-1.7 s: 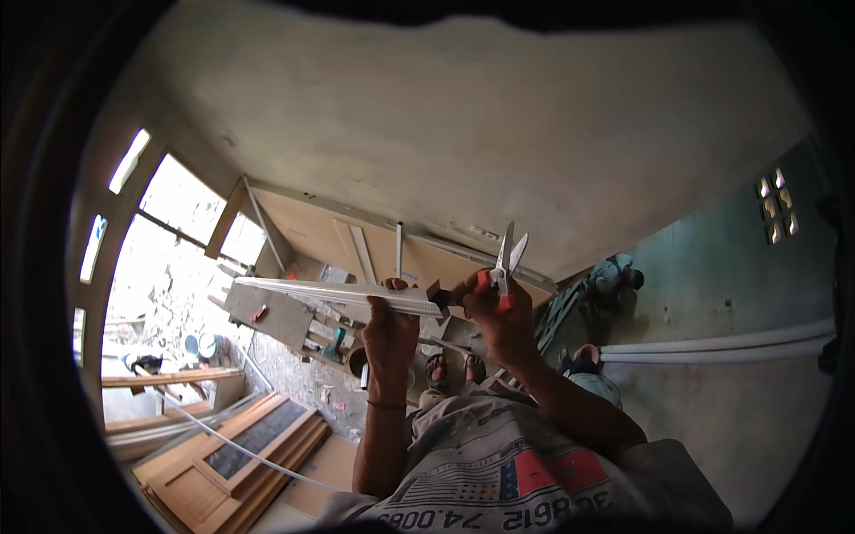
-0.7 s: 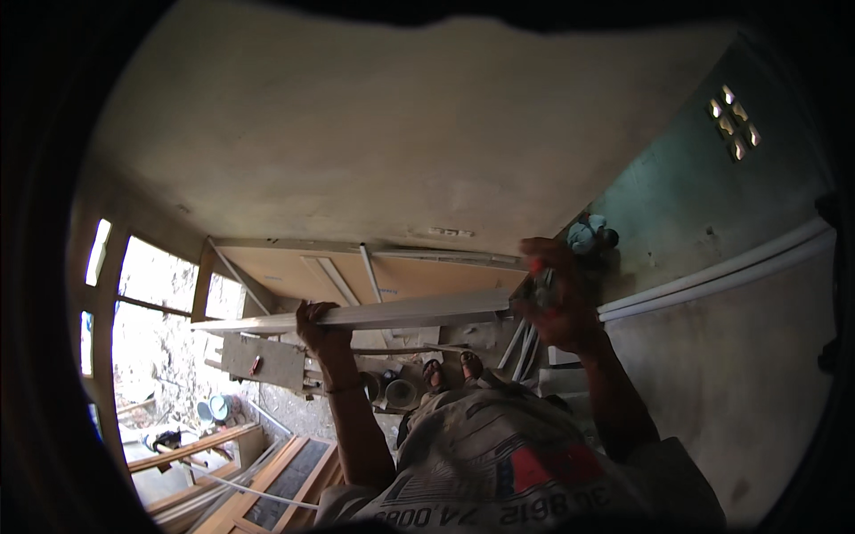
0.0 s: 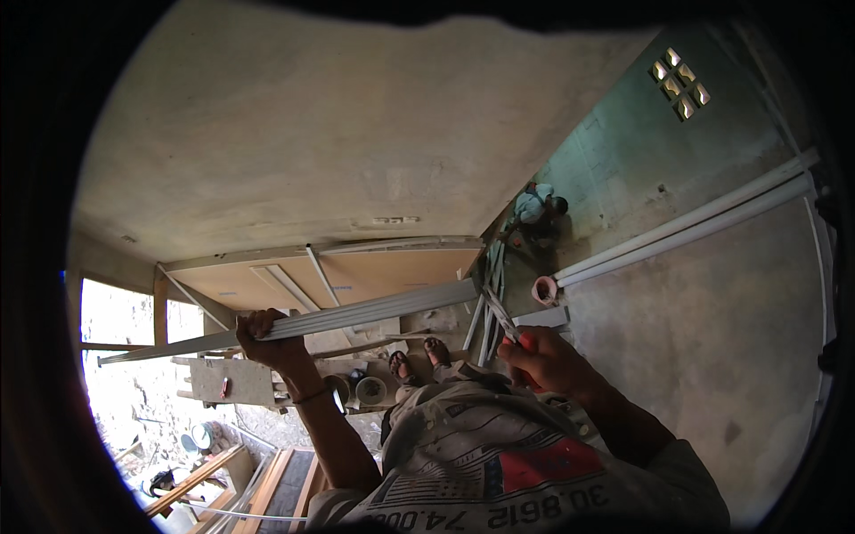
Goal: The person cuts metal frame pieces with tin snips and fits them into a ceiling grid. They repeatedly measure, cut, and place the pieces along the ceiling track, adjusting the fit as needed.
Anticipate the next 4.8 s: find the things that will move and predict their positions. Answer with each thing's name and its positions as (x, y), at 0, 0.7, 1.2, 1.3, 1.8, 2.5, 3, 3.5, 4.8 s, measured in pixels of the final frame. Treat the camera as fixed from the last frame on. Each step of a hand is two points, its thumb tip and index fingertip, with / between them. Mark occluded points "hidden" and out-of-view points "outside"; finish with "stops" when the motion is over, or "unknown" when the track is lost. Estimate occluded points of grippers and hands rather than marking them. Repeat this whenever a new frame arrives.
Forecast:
red-handled tin snips: (513, 334) (510, 344) (494, 348) (494, 350) (506, 346) (507, 346) (501, 346) (519, 274) (505, 282)
right hand: (501, 348)/(509, 363) (497, 363)/(520, 378) (509, 367)/(486, 375) (511, 362)/(498, 394) (493, 367)/(483, 373) (494, 360)/(485, 368) (496, 372)/(497, 379) (502, 302)/(489, 281) (486, 299)/(475, 297)

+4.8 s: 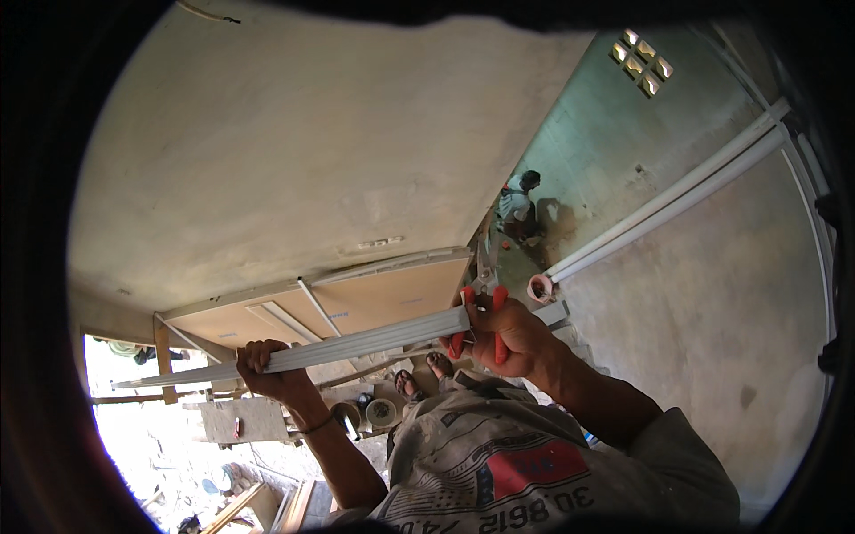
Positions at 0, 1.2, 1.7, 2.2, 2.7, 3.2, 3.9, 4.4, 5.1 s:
red-handled tin snips: (485, 284) (576, 316) (647, 268) (661, 252) (712, 226) (729, 195) (748, 192) (766, 171) hidden
long silver metal frame piece: (310, 355) (505, 318) (585, 267) (621, 245) (668, 218) (692, 189) (712, 188) (737, 127) (771, 131)
left hand: (237, 351)/(248, 367) (233, 376)/(241, 357) (315, 327)/(325, 296) (385, 300)/(397, 253) (353, 286)/(364, 230) (624, 226)/(608, 189) (699, 216)/(691, 180) (764, 143)/(749, 111) (809, 162)/(803, 149)
right hand: (468, 304)/(458, 303) (590, 284)/(579, 287) (641, 244)/(634, 248) (675, 224)/(673, 232) (722, 203)/(719, 206) (740, 173)/(736, 173) (757, 172)/(752, 171) (775, 146)/(765, 136) (801, 161)/(804, 141)

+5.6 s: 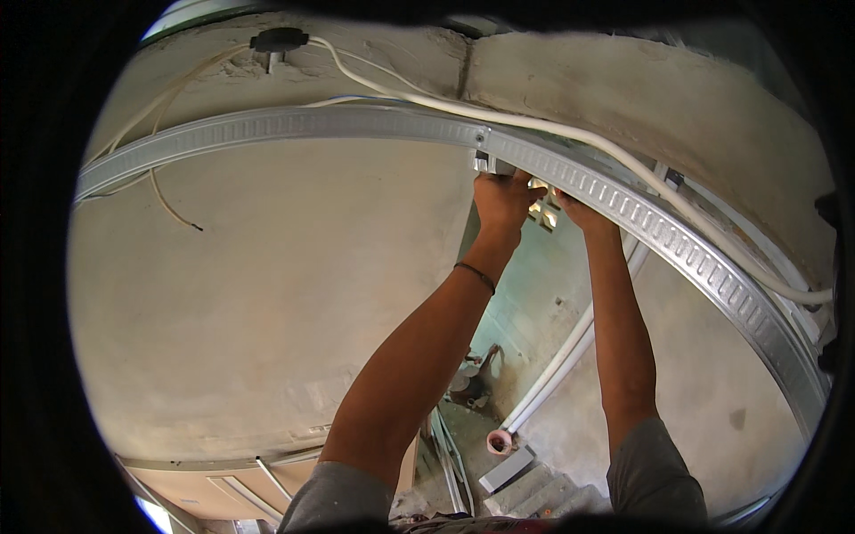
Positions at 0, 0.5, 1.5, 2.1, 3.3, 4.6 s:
red-handled tin snips: hidden (560, 179) hidden hidden hidden (599, 190)
long silver metal frame piece: (505, 168) (521, 155) (731, 273) (740, 280) hidden (583, 166)
left hand: (524, 167)/(528, 167) (509, 154)/(503, 158) (617, 399)/(637, 371) (596, 436)/(604, 418) (570, 370)/(572, 324) (505, 180)/(530, 121)
right hand: (566, 178)/(575, 166) (571, 153)/(562, 150) (734, 268)/(720, 249) (743, 266)/(727, 256) (655, 206)/(670, 191) (621, 174)/(604, 188)

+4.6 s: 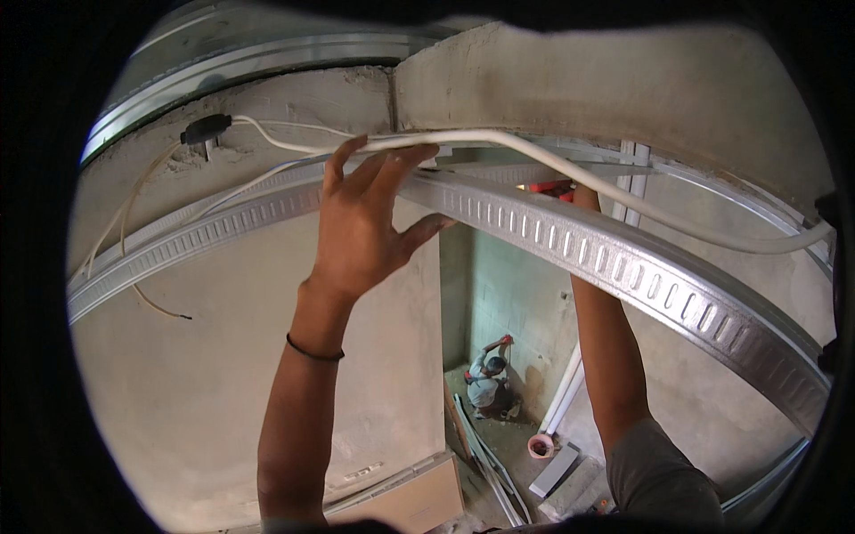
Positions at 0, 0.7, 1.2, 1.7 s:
red-handled tin snips: (554, 188) (541, 366) (553, 522) outside
left hand: (432, 220)/(432, 154) (450, 166)/(442, 126) unknown
right hand: (573, 163)/(559, 184) (533, 357)/(529, 364) (551, 505)/(550, 515) (558, 522)/(553, 532)

